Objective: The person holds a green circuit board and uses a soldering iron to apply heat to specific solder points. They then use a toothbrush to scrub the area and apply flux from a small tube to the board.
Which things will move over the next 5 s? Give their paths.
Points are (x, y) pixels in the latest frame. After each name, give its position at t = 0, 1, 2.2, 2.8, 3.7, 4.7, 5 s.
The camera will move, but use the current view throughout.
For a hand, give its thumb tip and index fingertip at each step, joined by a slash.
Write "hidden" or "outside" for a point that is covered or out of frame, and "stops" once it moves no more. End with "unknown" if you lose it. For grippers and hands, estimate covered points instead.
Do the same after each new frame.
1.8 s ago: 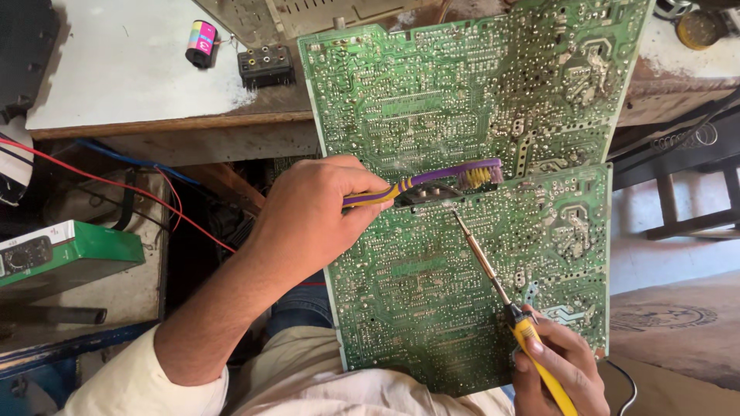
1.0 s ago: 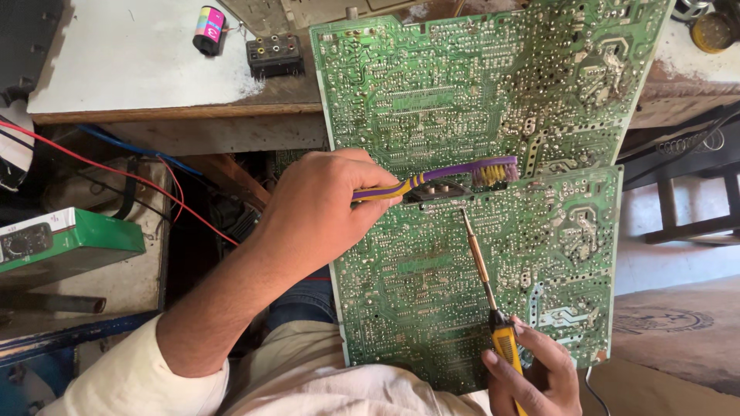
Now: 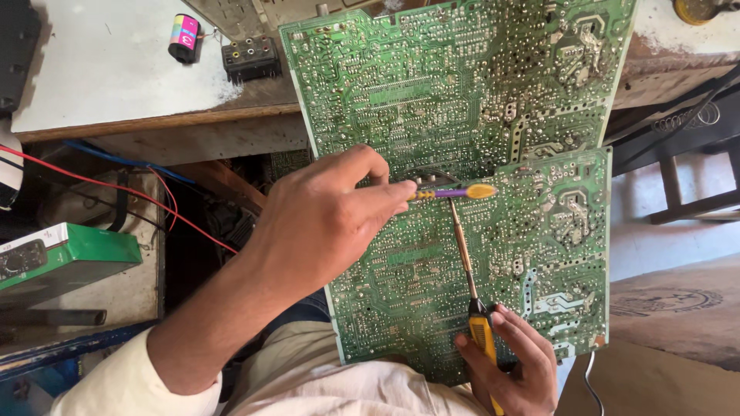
purple and yellow toothbrush: (419, 195) (178, 74) (127, 72) stops
yellow soldering iron: (476, 309) (575, 298) (553, 296) (528, 299) (518, 305) (510, 307) (509, 306)
left hand: (400, 210)/(408, 194) (151, 127)/(148, 86) (344, 158)/(360, 152) (408, 195)/(416, 183) stops
right hand: (459, 340)/(461, 341) (581, 318)/(587, 324) (573, 320)/(584, 317) (538, 321)/(548, 319) (524, 325)/(529, 321) (509, 320)/(515, 322) (508, 319)/(512, 322)

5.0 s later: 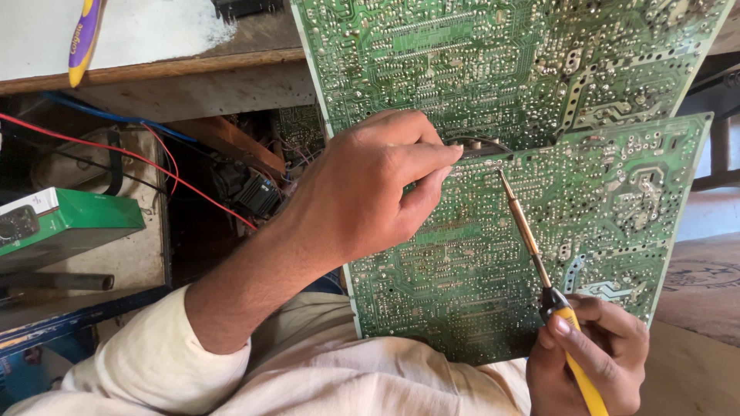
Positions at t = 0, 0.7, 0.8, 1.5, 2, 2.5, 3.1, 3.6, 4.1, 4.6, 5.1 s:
purple and yellow toothbrush: (88, 14) (88, 14) (88, 14) (88, 14) outside (486, 167) (290, 110) outside outside outside outside
yellow soldering iron: (553, 300) (545, 301) (547, 302) (552, 292) (555, 295) (552, 299) (586, 309) (637, 304) outside outside hidden
black AV socket block: (249, 6) (249, 6) (249, 6) (249, 6) (249, 6) (249, 6) (249, 6) (249, 6) (249, 6) (250, 26) (248, 25)
left hand: (445, 175)/(457, 157) (444, 175)/(455, 155) (445, 175)/(456, 155) (338, 74)/(346, 54) (73, 10)/outside (441, 166)/(470, 149) (239, 129)/(243, 114) outside (73, 15)/outside (262, 47)/(262, 0) (261, 49)/outside
right hand: (550, 314)/(557, 320) (540, 315)/(550, 318) (540, 316)/(551, 319) (552, 313)/(548, 309) (554, 313)/(563, 313) (544, 317)/(559, 319) (590, 325)/(594, 327) (641, 317)/(661, 313) (732, 135)/outside outside outside

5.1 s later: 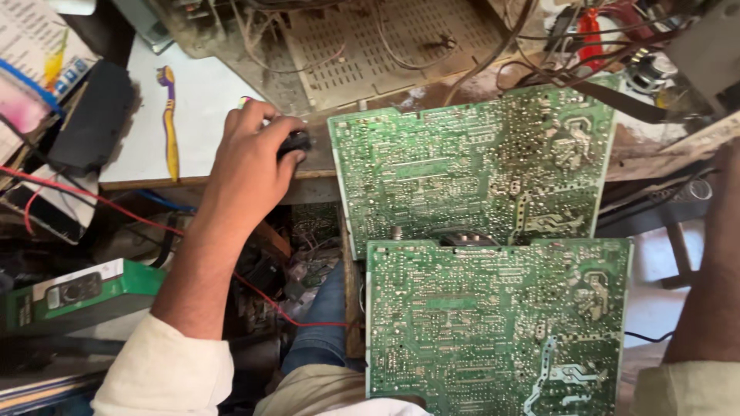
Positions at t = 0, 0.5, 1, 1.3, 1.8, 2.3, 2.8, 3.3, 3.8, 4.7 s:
yellow soldering iron: hidden hidden hidden hidden (588, 340) (597, 341) (639, 315) (644, 345) (640, 332) (618, 347)
small pink-labelled solder tube: (245, 104) (245, 104) (228, 107) (162, 55) hidden hidden hidden (442, 347) (440, 379) (435, 332)
black AV socket block: (294, 143) (276, 132) stops
left hand: (301, 158)/(300, 126) (184, 114)/(180, 79) (221, 118)/(233, 86) (199, 80)/(183, 43) (512, 385)/(522, 368) (498, 368)/(498, 349) (482, 325)/(485, 311) (489, 360)/(484, 351) (486, 381)/(480, 374) (488, 352)/(482, 349)

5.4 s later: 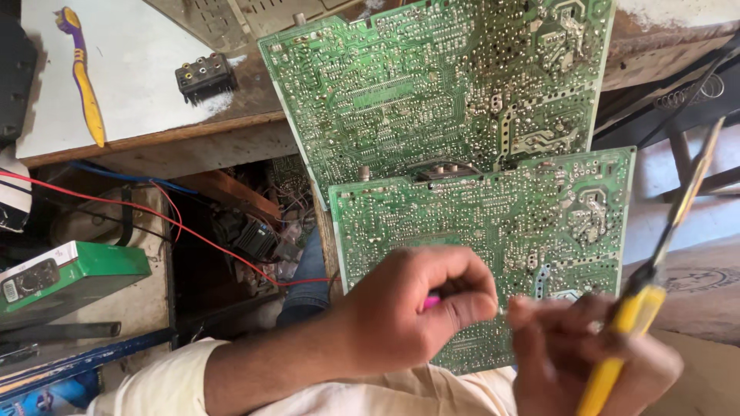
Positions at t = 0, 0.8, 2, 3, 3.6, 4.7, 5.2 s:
yellow soldering iron: (645, 281) (698, 293) (665, 296) (667, 279) (669, 284) (626, 342) (669, 299)
small pink-labelled solder tube: (431, 302) (438, 314) (441, 291) (426, 278) (429, 300) hidden hidden
left hand: (487, 310)/(479, 307) (495, 324)/(490, 319) (497, 301)/(497, 300) (488, 292)/(489, 282) (490, 316)/(484, 306) (488, 327)/(481, 313) (510, 360)/(495, 347)
right hand: (535, 305)/(589, 323) (535, 315)/(611, 338) (535, 317)/(597, 340) (537, 307)/(611, 339) (533, 314)/(611, 338) (547, 361)/(588, 318) (645, 357)/(600, 339)

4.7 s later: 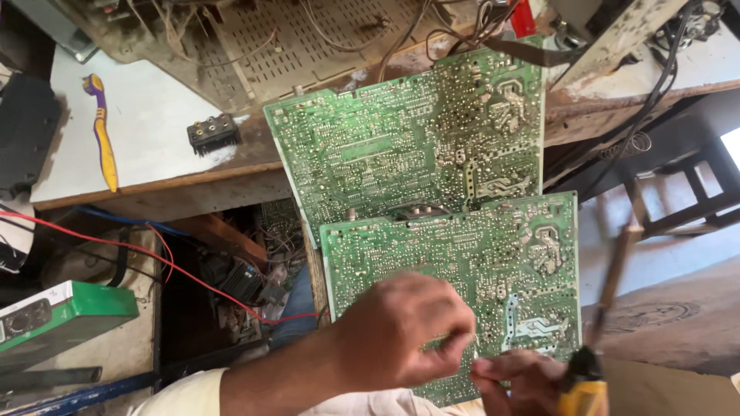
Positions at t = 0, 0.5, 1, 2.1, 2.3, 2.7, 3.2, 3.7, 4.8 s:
yellow soldering iron: (585, 363) (620, 325) (603, 381) (686, 80) (681, 79) (661, 80) (598, 200) (527, 338) (509, 341)
small pink-labelled solder tube: hidden hidden hidden (393, 320) (381, 317) (355, 292) (358, 268) hidden hidden
left hand: (463, 348)/(456, 335) (483, 377)/(470, 366) (475, 351)/(467, 343) (396, 332)/(419, 315) (388, 324)/(406, 303) (369, 291)/(374, 273) (382, 264)/(384, 248) (422, 260)/(416, 247) (416, 256)/(413, 250)
right hand: (520, 385)/(552, 342) (607, 379)/(567, 365) (580, 386)/(564, 373) (700, 85)/(697, 81) (687, 84)/(686, 81) (665, 98)/(669, 88) (653, 284)/(655, 274) (559, 374)/(560, 361) (531, 377)/(541, 367)

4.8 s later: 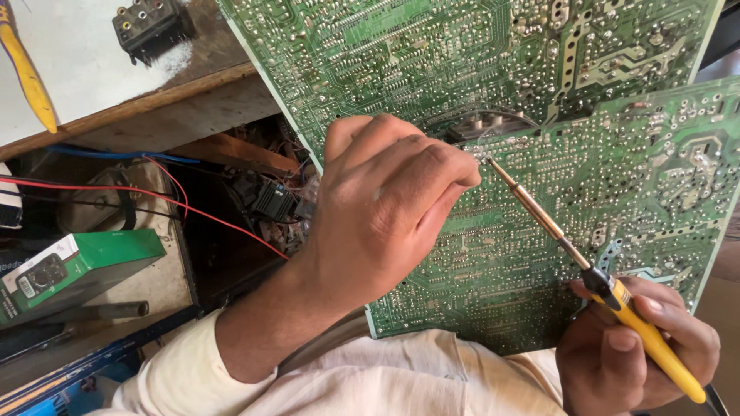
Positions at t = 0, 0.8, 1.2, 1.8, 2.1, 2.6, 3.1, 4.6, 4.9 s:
yellow soldering iron: (598, 281) (575, 279) (568, 278) (578, 273) (574, 277) (575, 274) (595, 283) (582, 273) (553, 289)
small pink-labelled solder tube: hidden hidden hidden (425, 190) (427, 191) (426, 179) (440, 189) (442, 174) (442, 174)
left hand: (472, 180)/(468, 175) (463, 179)/(464, 154) (447, 183)/(447, 151) (453, 193)/(448, 143) (449, 195)/(450, 144) (446, 183)/(457, 125) (456, 189)/(470, 140) (449, 187)/(468, 121) (450, 184)/(466, 119)
right hand: (630, 335)/(641, 316) (590, 319)/(616, 312) (572, 309)/(585, 319) (594, 307)/(598, 309) (591, 309)/(595, 313) (593, 310)/(596, 311) (623, 328)/(627, 320) (612, 324)/(621, 295) (550, 321)/(597, 306)

